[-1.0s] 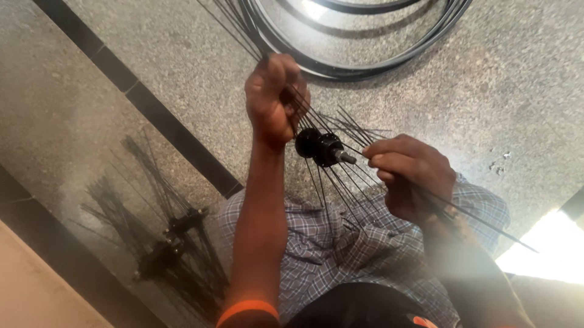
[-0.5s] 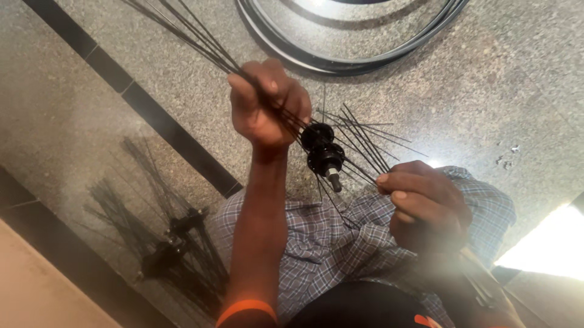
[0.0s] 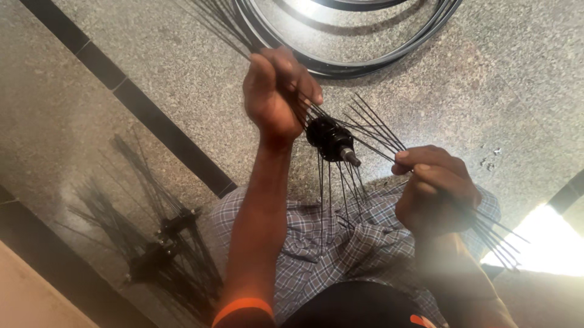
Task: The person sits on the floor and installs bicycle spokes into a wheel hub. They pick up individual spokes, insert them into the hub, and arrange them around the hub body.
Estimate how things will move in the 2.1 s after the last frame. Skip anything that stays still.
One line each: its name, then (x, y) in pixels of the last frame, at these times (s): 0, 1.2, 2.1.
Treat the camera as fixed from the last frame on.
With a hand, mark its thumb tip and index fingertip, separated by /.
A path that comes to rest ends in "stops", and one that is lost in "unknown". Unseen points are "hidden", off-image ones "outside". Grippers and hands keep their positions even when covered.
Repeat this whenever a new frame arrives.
black wheel hub with spokes: (329, 138) (324, 133) (317, 120)
bunch of loose black spokes: (431, 180) (406, 168) (471, 172)
left hand: (253, 62)/(286, 75) (272, 45)/(292, 53) (243, 37)/(264, 42)
right hand: (418, 169)/(424, 163) (381, 147)/(378, 139) (485, 187)/(464, 161)

